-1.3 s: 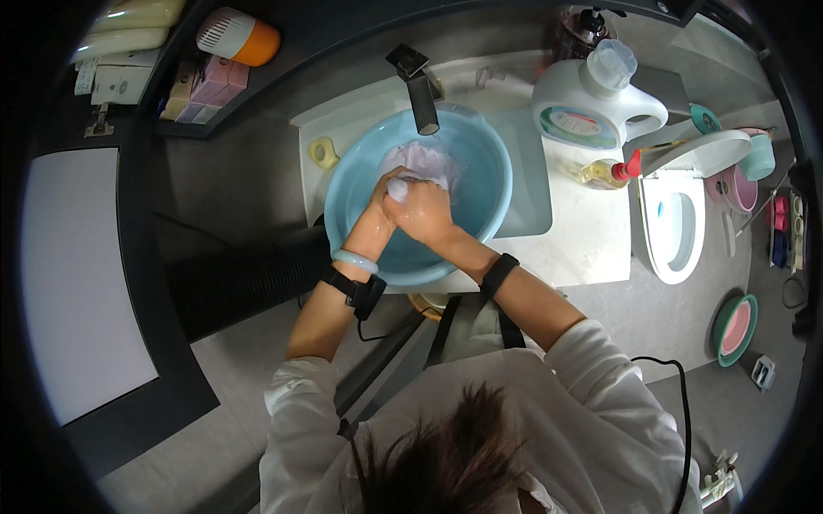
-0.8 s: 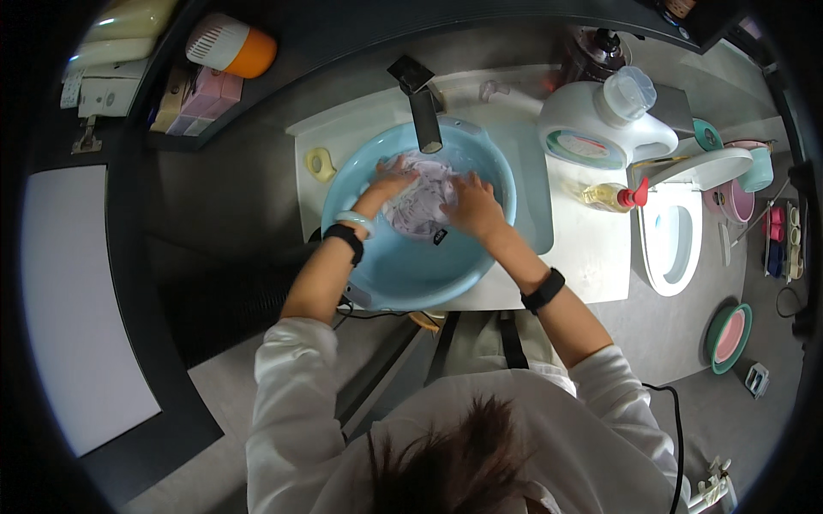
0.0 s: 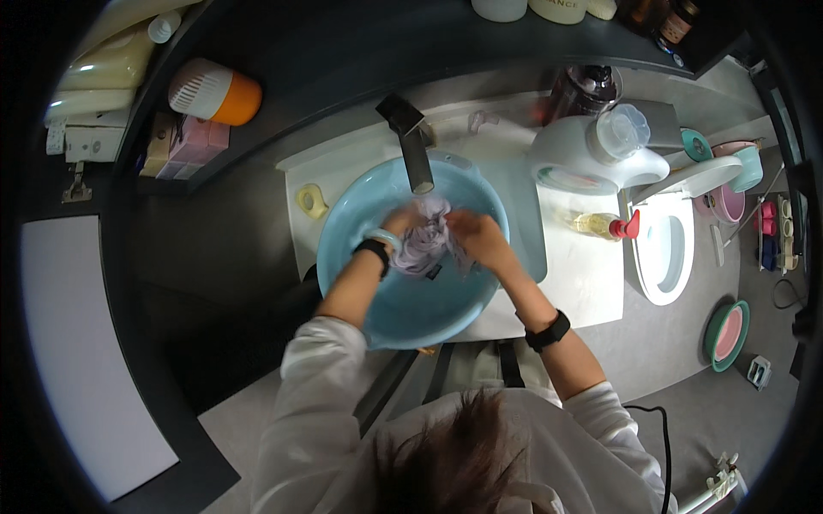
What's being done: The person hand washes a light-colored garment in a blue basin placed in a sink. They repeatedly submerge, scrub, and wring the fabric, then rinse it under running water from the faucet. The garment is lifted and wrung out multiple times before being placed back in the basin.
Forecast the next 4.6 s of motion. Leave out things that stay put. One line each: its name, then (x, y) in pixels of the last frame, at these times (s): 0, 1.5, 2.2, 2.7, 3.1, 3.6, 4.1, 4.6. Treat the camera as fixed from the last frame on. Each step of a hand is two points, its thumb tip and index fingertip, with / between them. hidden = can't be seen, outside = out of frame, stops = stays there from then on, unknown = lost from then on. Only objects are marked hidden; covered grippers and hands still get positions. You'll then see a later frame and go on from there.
pale lilac garment: (427, 238) (401, 275) (417, 232) (411, 243) (416, 235) (370, 264) (412, 257) (412, 279)
left hand: (426, 222)/(425, 208) (386, 215)/(410, 220) (443, 239)/(435, 214) (420, 208)/(422, 208) (415, 241)/(396, 214) (352, 284)/(351, 234) (372, 224)/(395, 226) (398, 229)/(415, 232)
right hand: (448, 225)/(445, 217) (399, 236)/(410, 233) (445, 235)/(449, 231) (459, 240)/(456, 233) (464, 238)/(457, 231) (411, 254)/(390, 202) (374, 308)/(370, 291) (402, 239)/(407, 233)

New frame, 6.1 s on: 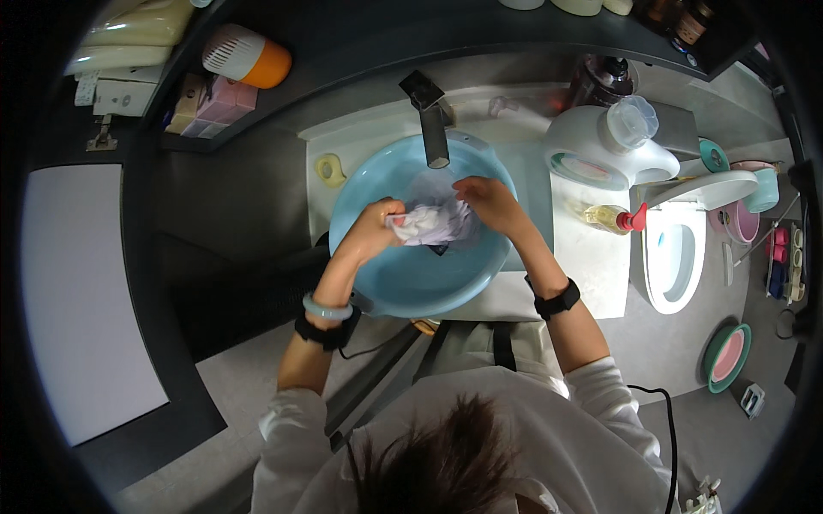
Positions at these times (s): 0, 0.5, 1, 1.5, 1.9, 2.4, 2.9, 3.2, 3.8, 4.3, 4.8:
pale lilac garment: (431, 218) (356, 262) (421, 220) (445, 232) (431, 215) (443, 220) (441, 221) (417, 217) (421, 214) (442, 216) (434, 215)
left hand: (405, 241)/(403, 225) (252, 284)/(257, 278) (389, 215)/(405, 219) (394, 210)/(418, 218) (399, 188)/(398, 199) (460, 221)/(455, 195) (437, 204)/(439, 200) (390, 230)/(397, 208) (371, 182)/(404, 187) (401, 200)/(418, 201) (429, 211)/(425, 183)
right hand: (465, 193)/(458, 189) (424, 237)/(407, 209) (410, 235)/(403, 213) (390, 243)/(397, 218) (457, 189)/(467, 173) (461, 203)/(459, 192) (477, 189)/(471, 182) (444, 175)/(442, 184) (375, 243)/(381, 219) (395, 223)/(408, 211) (433, 243)/(438, 229)

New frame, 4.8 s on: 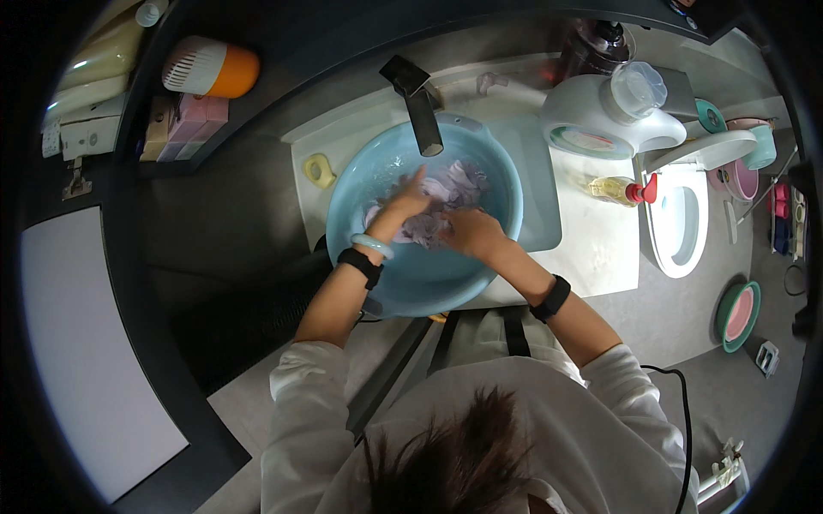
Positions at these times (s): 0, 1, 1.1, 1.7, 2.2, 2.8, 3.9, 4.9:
pale lilac garment: (432, 204) (394, 221) (394, 217) (435, 202) (430, 200) (433, 206) (367, 225) (401, 221)
left hand: (427, 200)/(419, 172) (375, 217)/(369, 183) (370, 205)/(366, 182) (386, 195)/(404, 194) (410, 207)/(399, 197) (439, 222)/(437, 193) (316, 221)/(343, 206) (389, 214)/(403, 203)
right hand: (436, 235)/(438, 219) (415, 156)/(398, 171) (411, 161)/(394, 172) (382, 234)/(387, 222) (439, 232)/(440, 229) (475, 217)/(469, 215) (384, 220)/(387, 185) (399, 216)/(404, 205)

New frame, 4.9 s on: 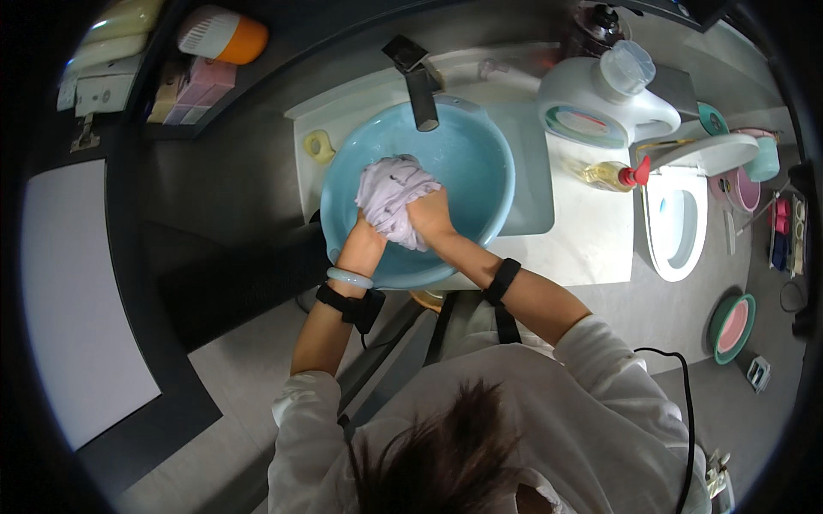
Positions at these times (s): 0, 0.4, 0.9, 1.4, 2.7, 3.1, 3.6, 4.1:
pale lilac garment: (395, 197) (370, 212) (357, 226) (325, 258) (363, 158) (330, 196) (364, 199) (441, 184)
blue plastic basin: (418, 193) (418, 193) (417, 200) (388, 233) (369, 260) (396, 208) (433, 190) (444, 185)
left hand: (384, 189)/(399, 180) (351, 190)/(320, 176) (324, 213)/(331, 204) (278, 257)/(272, 234) (288, 127)/(290, 114) (278, 180)/(276, 159) (339, 180)/(325, 168) (431, 148)/(432, 145)
right hand: (393, 190)/(398, 181) (484, 172)/(493, 137) (501, 176)/(507, 147) (476, 207)/(476, 183) (409, 243)/(422, 221) (468, 214)/(480, 198) (515, 210)/(529, 197) (515, 216)/(528, 213)

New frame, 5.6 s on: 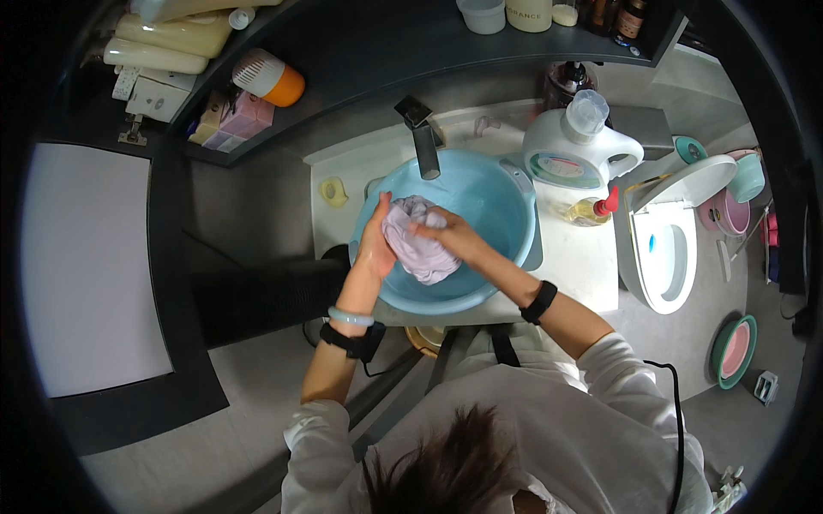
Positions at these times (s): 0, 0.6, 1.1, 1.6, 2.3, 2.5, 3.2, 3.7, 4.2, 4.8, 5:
pale lilac garment: (419, 240) (435, 248) (427, 237) (377, 234) (445, 198) (439, 209) (455, 216) (470, 225) (453, 215) stops
left hand: (383, 196)/(396, 196) (423, 205)/(435, 208) (390, 217)/(395, 198) (256, 196)/(260, 142) (415, 210)/(416, 196) (379, 193)/(387, 186) (457, 220)/(446, 197) (456, 227)/(467, 215) (414, 156)/(423, 169) (421, 140)/(426, 156) (434, 208)/(426, 214)
right hand: (416, 222)/(422, 215) (428, 233)/(436, 223) (464, 226)/(462, 223) (449, 222)/(433, 200) (453, 158)/(450, 143) (472, 169)/(477, 157) (494, 208)/(491, 201) (506, 216)/(502, 204) (500, 213)/(499, 210) stops

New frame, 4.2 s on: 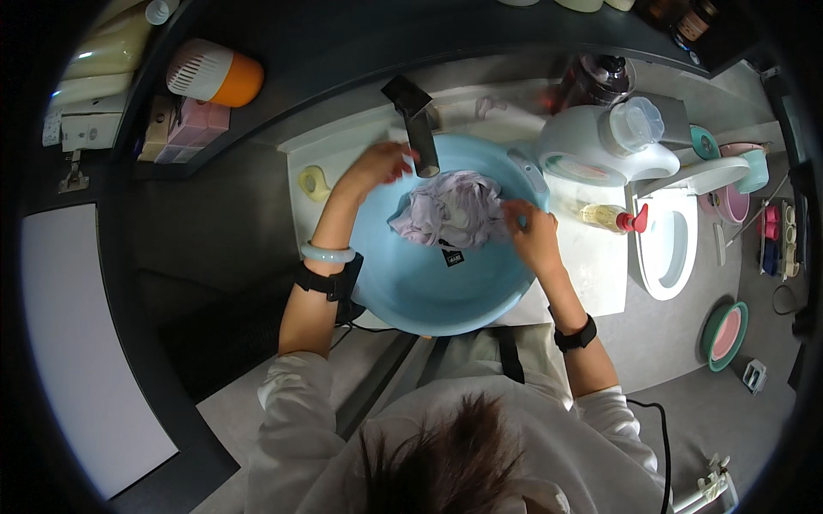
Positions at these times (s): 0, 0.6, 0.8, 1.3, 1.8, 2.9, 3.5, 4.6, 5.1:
pale lilac garment: (450, 209) (450, 209) (450, 209) (457, 210) (464, 214) (435, 245) (437, 218) (446, 214) (375, 271)
left hand: (406, 146)/(417, 160) (415, 129)/(422, 146) (430, 201)/(419, 204) (458, 206)/(448, 186) (463, 215)/(455, 194) (402, 212)/(433, 217) (416, 208)/(415, 213) (428, 231)/(433, 198) (326, 300)/(338, 225)
right hand: (508, 213)/(506, 208) (505, 212)/(502, 208) (505, 212)/(502, 207) (503, 214)/(499, 209) (495, 211)/(492, 206) (387, 269)/(395, 250) (464, 211)/(481, 202) (495, 201)/(485, 196) (429, 193)/(416, 215)

